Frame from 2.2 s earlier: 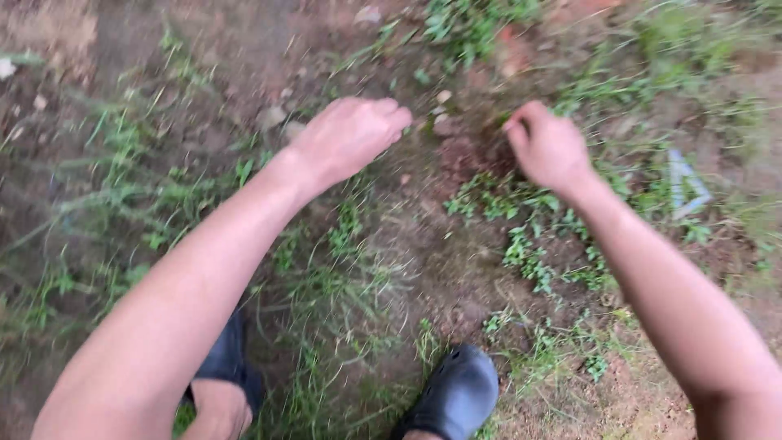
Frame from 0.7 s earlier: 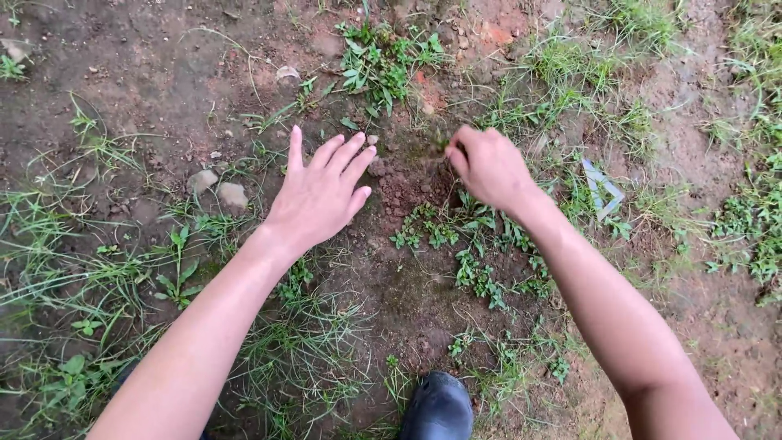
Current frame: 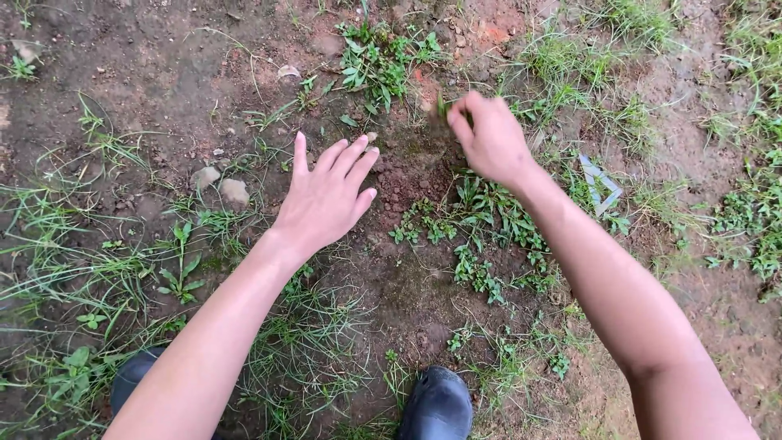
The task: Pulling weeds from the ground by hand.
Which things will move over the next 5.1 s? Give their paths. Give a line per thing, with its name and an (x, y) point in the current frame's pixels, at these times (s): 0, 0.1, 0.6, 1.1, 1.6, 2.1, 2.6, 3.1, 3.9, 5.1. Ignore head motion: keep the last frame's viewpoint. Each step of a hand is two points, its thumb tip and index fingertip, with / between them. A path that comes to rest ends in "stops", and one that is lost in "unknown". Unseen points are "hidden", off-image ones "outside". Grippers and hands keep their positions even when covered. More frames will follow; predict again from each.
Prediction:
small green weed sprig: (445, 110) (436, 60) hidden hidden hidden hidden hidden hidden hidden hidden
leafy weed with muddy roots: (435, 224) (435, 224) (435, 224) (408, 224) (412, 219) (429, 215) (439, 213) (452, 220) (456, 217) (459, 203)
left hand: (371, 191)/(370, 148) (373, 190)/(372, 146) (384, 209)/(383, 167) (384, 231)/(387, 192) (390, 235)/(392, 196) (392, 234)/(395, 196) (392, 233)/(395, 195) (393, 233)/(396, 196) (391, 232)/(397, 199) (390, 219)/(390, 187)
right hand: (452, 118)/(457, 122) (444, 90)/(453, 85) (433, 197)/(439, 173) (404, 247)/(395, 234) (413, 222)/(413, 207) (426, 215)/(441, 202) (438, 214)/(452, 212) (452, 233)/(465, 206) (458, 233)/(478, 240) (465, 203)/(477, 204)

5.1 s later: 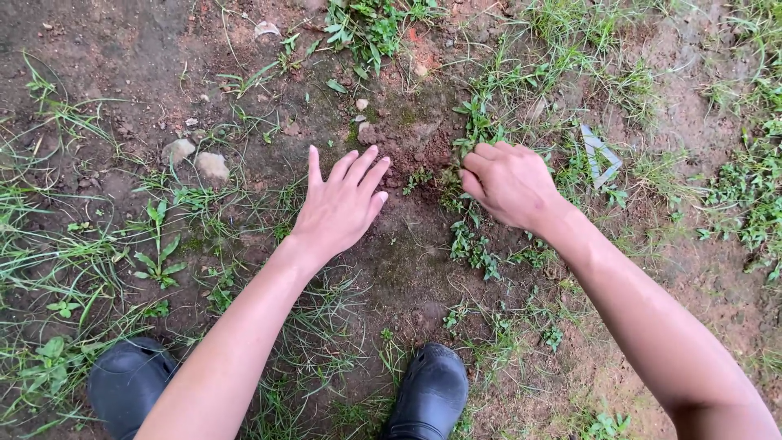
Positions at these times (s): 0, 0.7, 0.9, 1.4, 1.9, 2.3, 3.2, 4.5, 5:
leafy weed with muddy roots: (458, 175) (453, 9) (454, 152) (449, 33) (468, 148) (433, 85) hidden hidden hidden
tiny leafy weed: (417, 181) (417, 181) (417, 181) (417, 181) (417, 181) (417, 181) (417, 181) outside (438, 136)
left hand: (383, 193)/(383, 158) (372, 182)/(360, 136) (371, 182)/(358, 138) (372, 183)/(360, 136) (366, 177)/(354, 130) (359, 135)/(342, 77) (360, 167)/(347, 112) (357, 170)/(342, 118) (360, 173)/(346, 121)
right hand: (464, 175)/(477, 176) (468, 37)/(468, 37) (456, 152)/(471, 155) (466, 58)/(480, 65) (469, 151)/(481, 155) (447, 96)/(459, 101) (421, 191)/(434, 163) outside/(450, 2) (455, 125)/(458, 127)

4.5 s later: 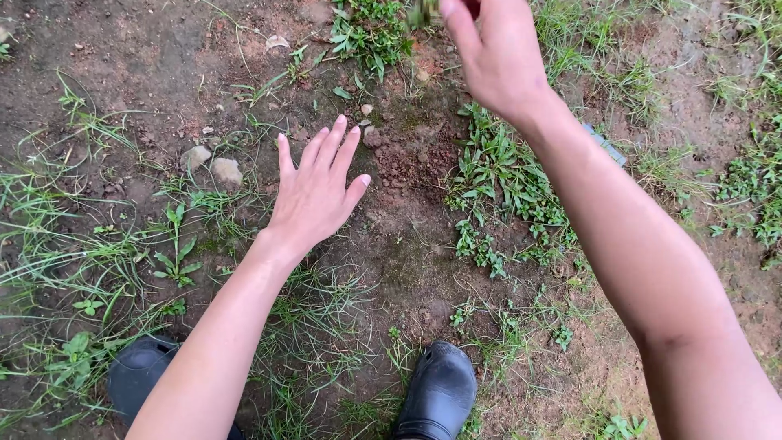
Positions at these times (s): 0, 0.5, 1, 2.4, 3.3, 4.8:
tiny leafy weed: (422, 13) (442, 144) hidden hidden hidden hidden
left hand: (365, 178)/(351, 129) (368, 180)/(354, 132) (370, 180)/(358, 131) (378, 188)/(367, 140) (578, 248)/(633, 233) (415, 218)/(435, 183)
right hand: (446, 16)/(450, 20) (459, 134)/(462, 136) outside/(476, 29) (468, 138)/(475, 141) (501, 106)/(505, 87) (448, 220)/(453, 204)

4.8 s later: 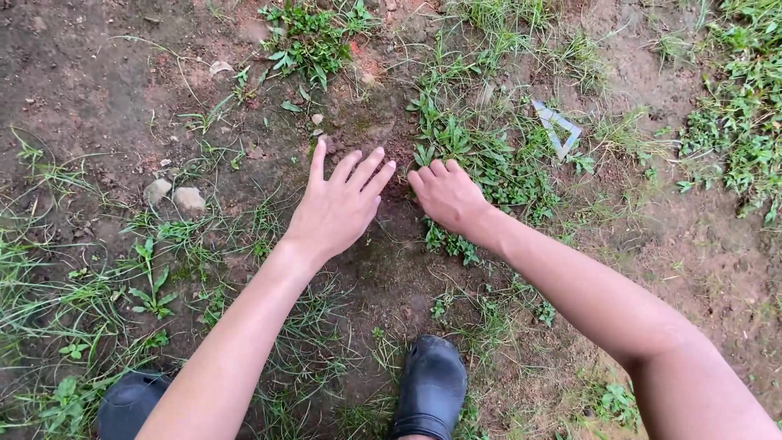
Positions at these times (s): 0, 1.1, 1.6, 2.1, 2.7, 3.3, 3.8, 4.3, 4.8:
grassy weed with soil clump: hidden (412, 192) (414, 170) (373, 12) (415, 159) (362, 25) (424, 159) (426, 152) (429, 148)
left hand: (377, 198)/(390, 161) (369, 217)/(384, 184) (357, 202)/(363, 166) (334, 193)/(333, 153) (336, 194)/(335, 153) (331, 188)/(328, 143) (338, 196)/(335, 154) (341, 199)/(341, 158) (339, 205)/(340, 162)
right hand: (416, 199)/(419, 182) (424, 200)/(439, 204) (431, 176)/(446, 181) (412, 2)/(417, 21) (424, 152)/(436, 158) (403, 40)/(417, 56) (429, 164)/(440, 164) (433, 150)/(450, 158) (442, 150)/(459, 149)

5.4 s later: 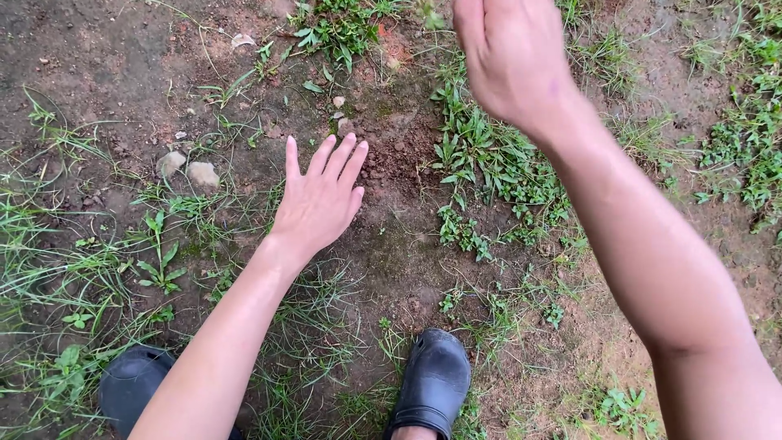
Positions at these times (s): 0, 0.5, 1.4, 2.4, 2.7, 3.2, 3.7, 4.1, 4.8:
grassy weed with soil clump: (430, 15) (443, 166) (422, 109) (416, 51) (437, 156) (418, 14) (448, 151) (457, 149) (450, 110)
left hand: (360, 189)/(359, 143) (356, 189)/(356, 144) (358, 188)/(356, 141) (361, 187)/(357, 136) (364, 186)/(360, 137) (358, 185)/(354, 134) (355, 188)/(349, 138) (340, 168)/(348, 148) (347, 143)/(359, 90)
right hand: (453, 1)/(455, 9) (447, 162)/(464, 166) (446, 117)/(458, 121) (443, 97)/(453, 104) (447, 159)/(458, 162) (452, 22)/(461, 32) (457, 151)/(467, 156) (469, 149)/(473, 150) (472, 120)/(471, 118)

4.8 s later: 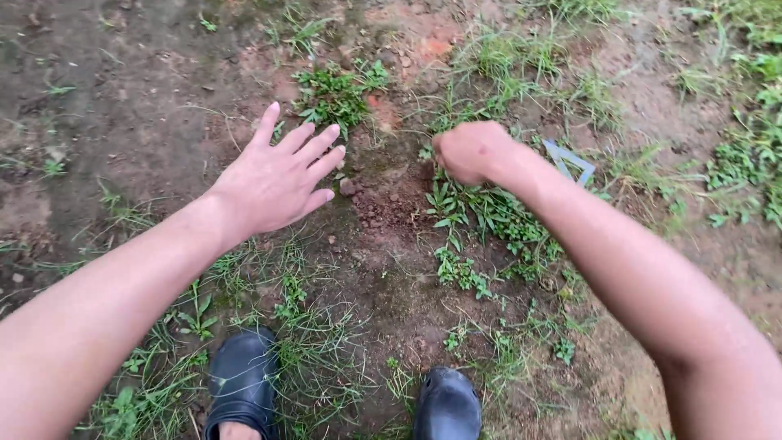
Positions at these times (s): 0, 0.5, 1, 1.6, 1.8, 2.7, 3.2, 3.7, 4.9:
grassy weed with soil clump: (429, 152) outside (429, 170) (464, 130) (445, 168) (449, 172) (453, 92) (448, 182) (447, 187)
left hand: (332, 195)/(339, 150) (346, 120)/(358, 68) (344, 141)/(360, 96) (337, 152)/(354, 102) (338, 158)/(355, 109) (341, 171)/(361, 129) (343, 171)/(364, 130) (347, 172)/(368, 129) (349, 176)/(370, 132)
right hand: (450, 158)/(450, 155) (430, 30)/(437, 29) (438, 164)/(446, 171) (470, 143)/(471, 153) (449, 170)/(458, 174) (453, 174)/(458, 179) (469, 106)/(475, 109) (456, 181)/(461, 184) (464, 180)/(471, 184)

